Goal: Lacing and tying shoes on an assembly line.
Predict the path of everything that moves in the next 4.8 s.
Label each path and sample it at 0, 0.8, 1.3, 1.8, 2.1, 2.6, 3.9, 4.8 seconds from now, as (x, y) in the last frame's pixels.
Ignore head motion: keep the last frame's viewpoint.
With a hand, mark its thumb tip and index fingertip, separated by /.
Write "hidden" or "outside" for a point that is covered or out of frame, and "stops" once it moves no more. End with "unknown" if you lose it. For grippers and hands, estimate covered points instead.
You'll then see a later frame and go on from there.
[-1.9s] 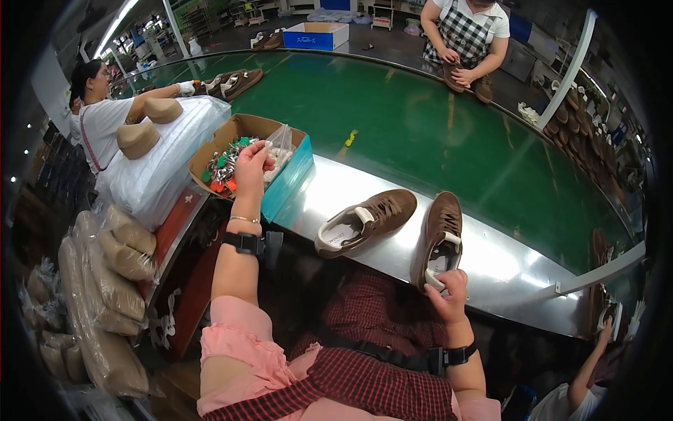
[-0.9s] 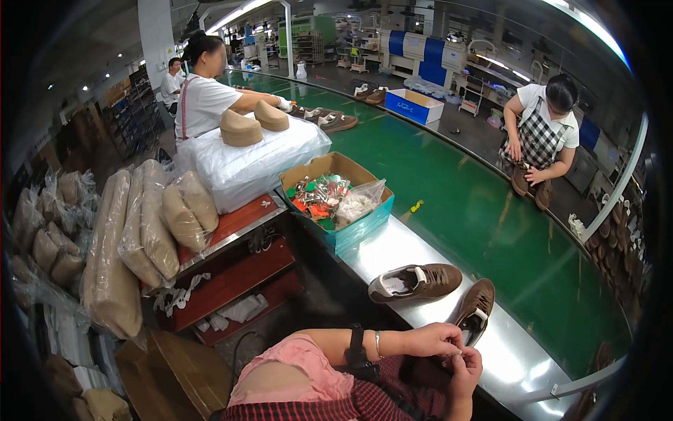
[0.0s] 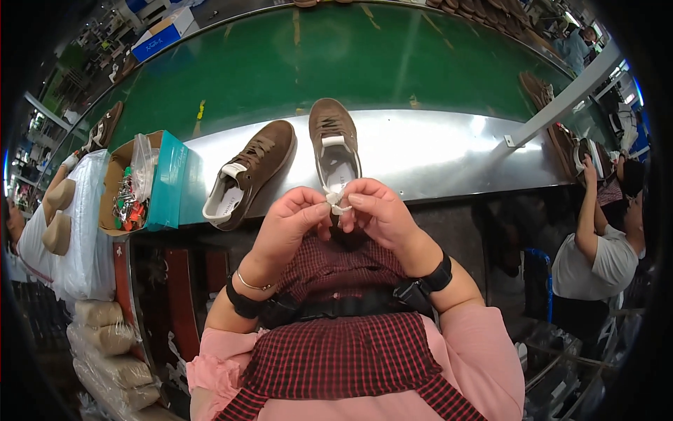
small white charm with metal clasp: (336, 202) (324, 205) (336, 201) (351, 212) (347, 211) (360, 190) (363, 200) (347, 216)
left hand: (320, 205)/(321, 203) (318, 205)/(315, 210) (328, 209)/(328, 210) (339, 215)/(345, 212) (343, 216)/(347, 215) (352, 204)/(354, 202) (354, 212)/(354, 207) (341, 226)/(342, 219)
right hand: (353, 196)/(342, 194) (330, 209)/(324, 209) (334, 206)/(328, 200) (356, 207)/(339, 198) (358, 210)/(347, 199) (365, 188)/(363, 183) (364, 198)/(367, 189) (332, 223)/(339, 227)

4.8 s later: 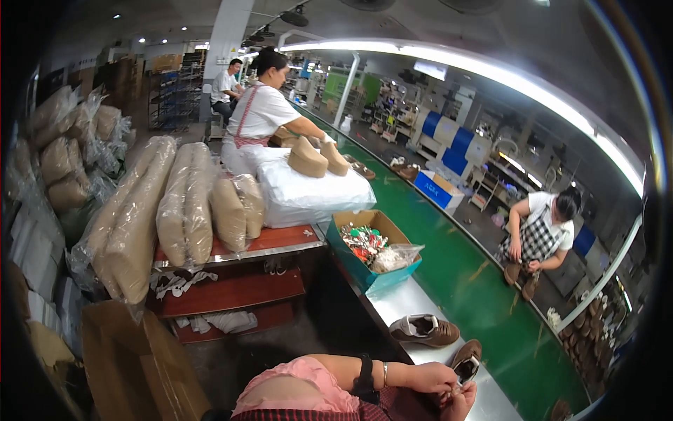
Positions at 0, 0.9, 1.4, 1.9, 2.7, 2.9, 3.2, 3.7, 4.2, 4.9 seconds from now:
brown suede sneaker: (466, 363) (466, 363) (466, 363) (466, 363) (466, 363) (466, 363) (466, 363) (455, 369) stops
small white charm with metal clasp: (459, 387) hidden hidden hidden hidden hidden (434, 408) (471, 391) (465, 375) (468, 373)
left hand: (447, 391)/(448, 389) (435, 387)/(437, 383) (432, 393)/(435, 393) (437, 387)/(439, 386) (432, 405)/(429, 404) (433, 411)/(430, 408) (431, 403)/(435, 401) (431, 399)/(440, 399) (462, 363)/(466, 361) (462, 365)/(464, 364)
right hand: (456, 382)/(454, 387) (444, 383)/(449, 387) (443, 380)/(448, 384) (440, 381)/(446, 385) (437, 403)/(439, 399) (436, 411)/(440, 412) (434, 412)/(439, 411) (472, 389)/(475, 391) (467, 376)/(470, 373) (470, 376)/(472, 368)

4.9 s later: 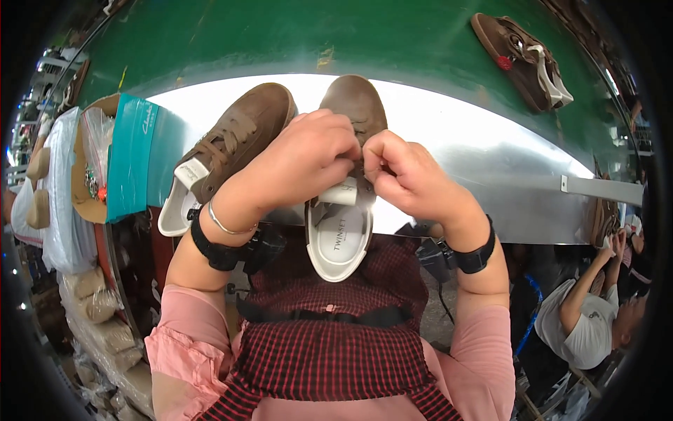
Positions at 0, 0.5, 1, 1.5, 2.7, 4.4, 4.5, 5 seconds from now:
brown suede sneaker: (345, 179) (349, 182) (347, 184) (348, 185) (354, 175) (348, 189) (348, 191) (344, 197)
small white charm with metal clasp: (371, 167) (372, 161) (385, 171) (398, 181) (385, 234) (372, 188) (372, 194) (362, 196)
left hand: (343, 161)/(347, 157) (351, 158)/(352, 152) (348, 166)/(353, 158) (348, 185)/(353, 167) (358, 225)/(373, 221) (338, 191)/(348, 180) (336, 194)/(344, 185) (346, 188)/(347, 186)
right hand: (380, 175)/(369, 159) (377, 169)/(365, 153) (382, 149)/(373, 138) (390, 188)/(389, 159) (392, 222)/(383, 209) (383, 196)/(380, 185) (383, 200)/(380, 189) (378, 199)/(372, 189)

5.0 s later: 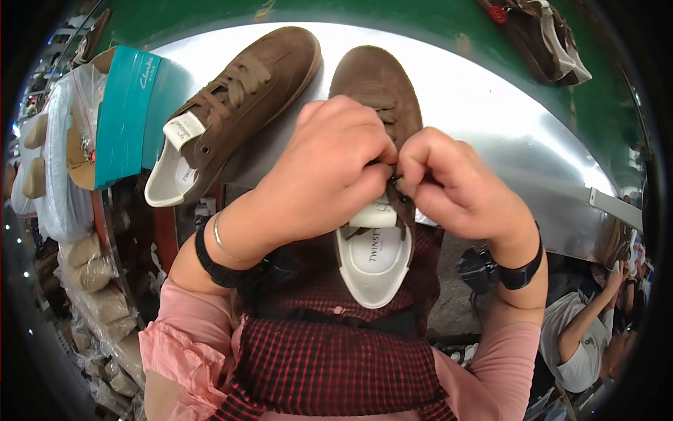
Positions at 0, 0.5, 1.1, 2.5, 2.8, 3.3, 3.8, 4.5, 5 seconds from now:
small white charm with metal clasp: (397, 180) (392, 182) (387, 185) (409, 187) (402, 191) (406, 180) (403, 181) (399, 191) (398, 193)
left hand: (377, 166)/(378, 164) (364, 176)/(363, 175) (362, 187)/(373, 180) (378, 196)/(392, 172) (377, 191)/(388, 177) (375, 187)/(386, 181) (375, 185)/(386, 180) (372, 187)/(383, 182) (369, 189)/(381, 181)
right hand: (416, 186)/(412, 172) (399, 188)/(394, 172) (389, 198)/(393, 190) (415, 190)/(420, 184) (410, 192)/(412, 182) (406, 189)/(398, 163) (399, 182)/(396, 191) (399, 192)/(395, 193) (399, 195)/(395, 191)

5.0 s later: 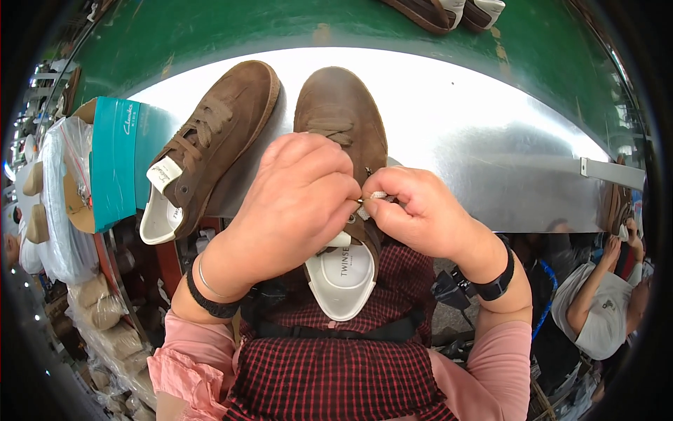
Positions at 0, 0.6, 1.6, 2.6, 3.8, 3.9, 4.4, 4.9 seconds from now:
small white charm with metal clasp: (370, 202) (368, 200) hidden (366, 203) (377, 199) (382, 204) (381, 211) (371, 199)
left hand: (341, 202)/(349, 193) (339, 200)/(344, 195) (325, 200)/(333, 187) (330, 202)/(339, 189) (336, 207)/(338, 192) (329, 216)/(329, 203) (323, 202)/(329, 186) (324, 198)/(336, 185)

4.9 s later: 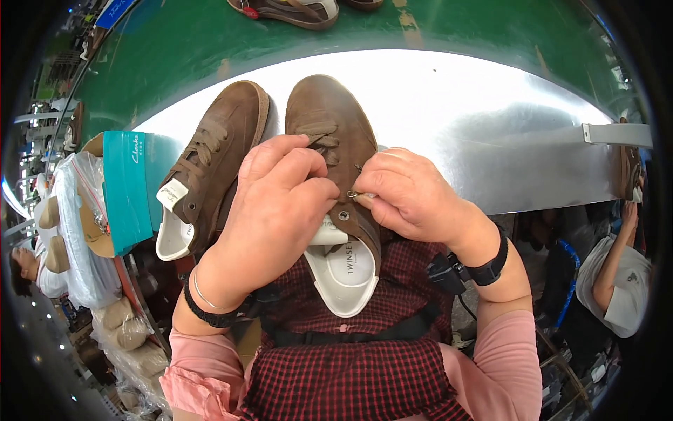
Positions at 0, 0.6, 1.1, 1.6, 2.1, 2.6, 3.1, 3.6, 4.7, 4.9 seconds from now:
small white charm with metal clasp: (364, 196) (339, 197) (341, 203) (341, 205) (340, 207) (343, 212) (346, 217) (345, 218) (343, 212) (338, 213)
left hand: (318, 200)/(327, 187) (314, 204)/(318, 190) (312, 205)/(319, 195) (314, 205)/(316, 196) (312, 210)/(314, 199) (315, 209)/(314, 201) (318, 218)/(319, 203) (313, 216)/(317, 206) (313, 209)/(316, 204) (311, 209)/(316, 203)
right hand: (368, 200)/(363, 189) (354, 208)/(361, 201) (358, 208)/(364, 203) (352, 211)/(356, 207) (354, 210)/(354, 203) (349, 215)/(347, 211) (353, 219)/(350, 212) (355, 220)/(347, 210) (347, 218)/(343, 207) (344, 219)/(340, 207)

